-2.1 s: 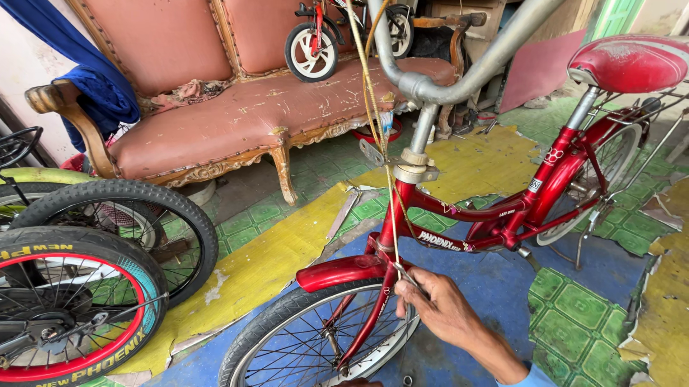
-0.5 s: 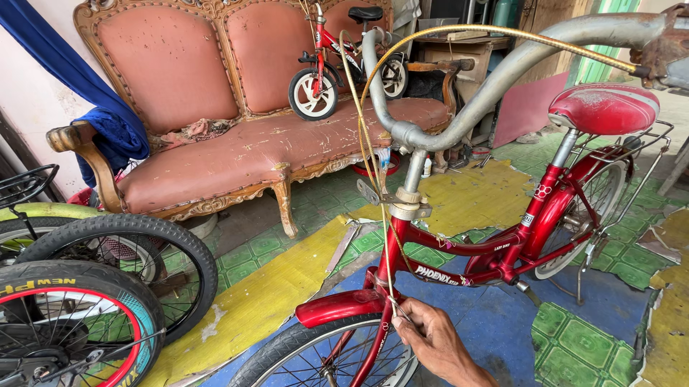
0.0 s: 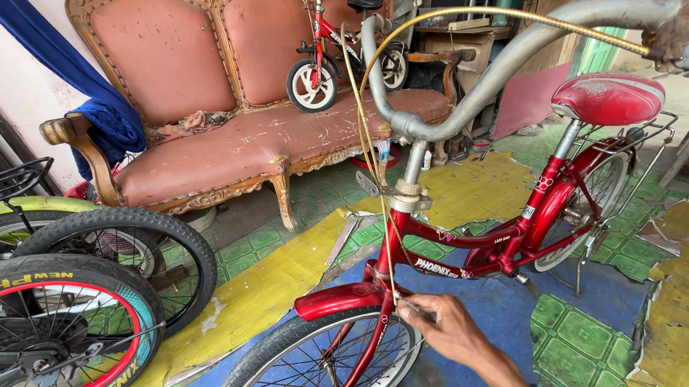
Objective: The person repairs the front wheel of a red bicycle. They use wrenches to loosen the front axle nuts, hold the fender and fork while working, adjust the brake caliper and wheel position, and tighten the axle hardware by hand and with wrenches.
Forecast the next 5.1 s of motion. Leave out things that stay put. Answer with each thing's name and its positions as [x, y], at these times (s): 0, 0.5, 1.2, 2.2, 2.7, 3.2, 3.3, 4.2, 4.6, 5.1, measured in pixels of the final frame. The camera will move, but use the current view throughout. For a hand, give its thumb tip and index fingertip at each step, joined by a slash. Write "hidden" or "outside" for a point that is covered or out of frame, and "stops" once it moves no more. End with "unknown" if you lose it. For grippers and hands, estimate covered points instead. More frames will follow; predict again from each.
small silver wrench: [416, 310] [424, 322] outside outside outside outside outside outside outside outside
right hand: [402, 310]/[399, 302] [417, 328]/[428, 339] outside outside outside outside [427, 362]/[420, 371] outside outside outside

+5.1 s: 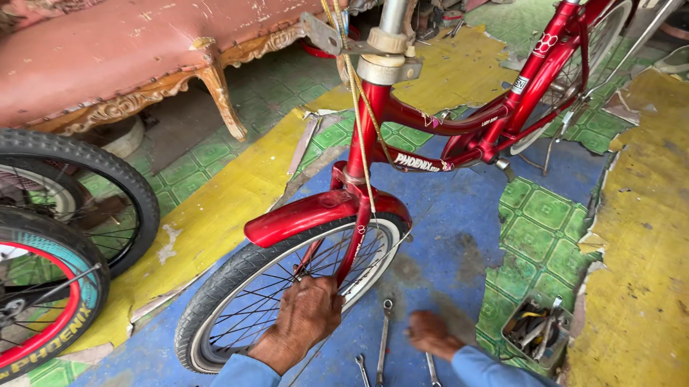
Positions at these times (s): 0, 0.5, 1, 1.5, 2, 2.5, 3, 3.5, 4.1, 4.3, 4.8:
offset double ring wrench: [383, 340] [383, 340] [383, 340] [383, 340] [383, 340] [358, 355] [349, 361] [351, 343] [344, 326] [341, 327] [356, 353]
large open-end combination wrench: [432, 368] [427, 352] [350, 338] [341, 355] [409, 317] [424, 325] stops
left hand: [337, 302]/[328, 297] [323, 300]/[318, 295] [316, 247]/[268, 210] [305, 235]/[265, 215] [310, 237]/[265, 216] [309, 240]/[269, 217] [303, 234]/[267, 210] [309, 239]/[269, 213] stops
right hand: [396, 334]/[404, 329] [417, 354]/[424, 345] [363, 333]/[364, 332] [360, 354]/[368, 358] [401, 330]/[393, 311] [378, 351]/[369, 340] [375, 359]/[375, 355] [365, 351]/[375, 354] [359, 327]/[365, 327] [359, 327]/[363, 325] [377, 369]/[374, 359]

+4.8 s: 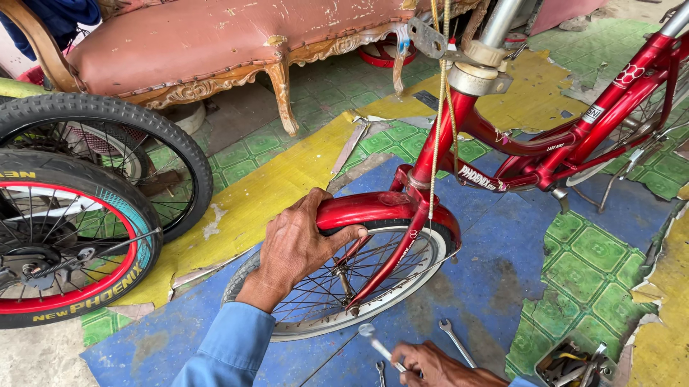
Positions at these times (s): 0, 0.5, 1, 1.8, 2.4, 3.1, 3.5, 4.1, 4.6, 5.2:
offset double ring wrench: [390, 355] [390, 323] [389, 319] [397, 305] [398, 318] [387, 312] [396, 309] [409, 317] [410, 313] [400, 307]
left hand: [366, 233]/[328, 205] [366, 235]/[328, 205] [367, 234]/[329, 203] [366, 233]/[328, 205] [366, 236]/[327, 207] [368, 238]/[329, 207] [366, 236]/[328, 202] [357, 308]/[363, 289] [355, 312]/[356, 291] [349, 312]/[359, 291]
right hand: [402, 378]/[399, 368] [406, 330]/[409, 328] [405, 323]/[413, 320] [418, 299]/[431, 302] [417, 292]/[422, 300] [403, 292]/[396, 291] [448, 282]/[438, 286] [454, 281]/[443, 297] [456, 282]/[438, 298] [412, 283]/[404, 295]

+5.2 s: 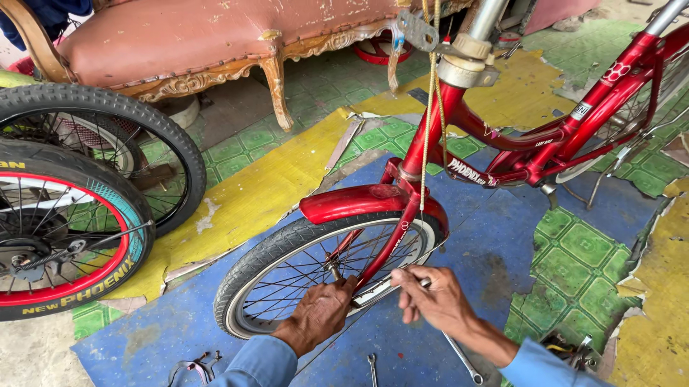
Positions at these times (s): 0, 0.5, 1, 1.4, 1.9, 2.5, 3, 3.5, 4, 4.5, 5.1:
offset double ring wrench: [388, 291] [400, 291] [398, 291] [401, 298] [420, 355] [394, 359] [364, 331] [350, 309] stops
left hand: [341, 303]/[351, 282] [334, 308]/[349, 280] [334, 314]/[352, 277] [338, 313]/[353, 275] [338, 308]/[354, 274] [338, 306]/[354, 274] [333, 316]/[354, 273] [343, 318]/[354, 273] [339, 312]/[350, 275] [333, 307]/[351, 275] [333, 305]/[349, 274]
right hand: [402, 273]/[394, 285] [425, 267]/[416, 284] [422, 281]/[412, 284] [424, 279]/[414, 285] [399, 326]/[422, 342] [382, 335]/[383, 336] [364, 329]/[364, 335] [345, 305]/[343, 314] [347, 311]/[347, 322] [348, 314]/[356, 334] [342, 315]/[354, 330]

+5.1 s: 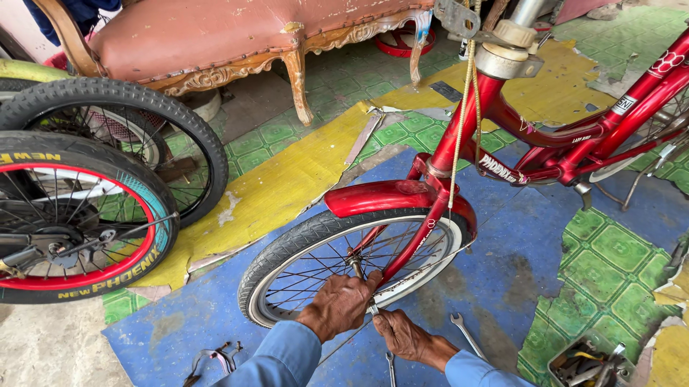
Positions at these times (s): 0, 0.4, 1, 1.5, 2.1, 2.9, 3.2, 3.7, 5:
offset double ring wrench: [374, 310] [373, 309] [418, 317] [424, 313] [430, 294] [432, 290] [442, 292] [421, 286] [376, 283]
left hand: [355, 302]/[371, 271] [354, 309]/[374, 273] [353, 309]/[372, 272] [358, 300]/[373, 269] [361, 294]/[373, 273] [428, 292]/[392, 241] [429, 282]/[393, 245] [405, 262]/[394, 244] [378, 281]/[369, 270]
right hand: [364, 313]/[376, 328] [370, 310]/[375, 324] [378, 322]/[392, 321] [382, 318]/[397, 316] [385, 312]/[400, 305] [432, 287]/[439, 286] [521, 261]/[505, 268] [501, 232]/[469, 251] [401, 277]/[395, 279]

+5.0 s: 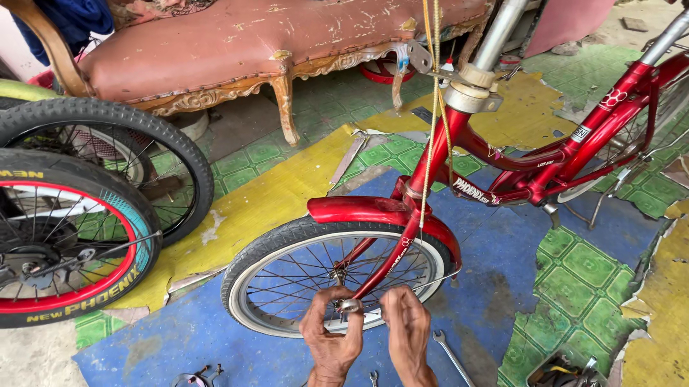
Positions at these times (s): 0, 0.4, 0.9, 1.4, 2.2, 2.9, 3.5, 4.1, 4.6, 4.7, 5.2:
red Phoenix bicycle: [476, 181] [473, 181] [473, 181] [473, 183] [474, 186] [469, 185] [468, 183] [460, 181] [423, 180] [417, 165] [427, 182]
offset double ring wrench: [355, 305] [337, 310] [315, 322] [347, 338] [400, 316] [418, 312] [420, 307] [437, 343] [347, 280] [335, 245] [258, 248]
left hand: [357, 304]/[348, 293] [361, 294]/[357, 303] [310, 257]/[293, 259] [356, 250]/[330, 199] [377, 284]/[349, 238] [391, 286]/[355, 247] [402, 282]/[352, 236] [400, 280]/[353, 244] [313, 171]/[351, 204] [302, 169]/[339, 200] [288, 238]/[295, 226]
right hand: [381, 299]/[375, 301] [350, 313]/[337, 310] [282, 325]/[284, 317] [321, 342]/[322, 337] [415, 301]/[440, 289] [444, 288]/[413, 297] [381, 310]/[373, 323] [388, 341]/[381, 342] [371, 217]/[380, 191] [350, 190]/[359, 175] [420, 250]/[422, 247]

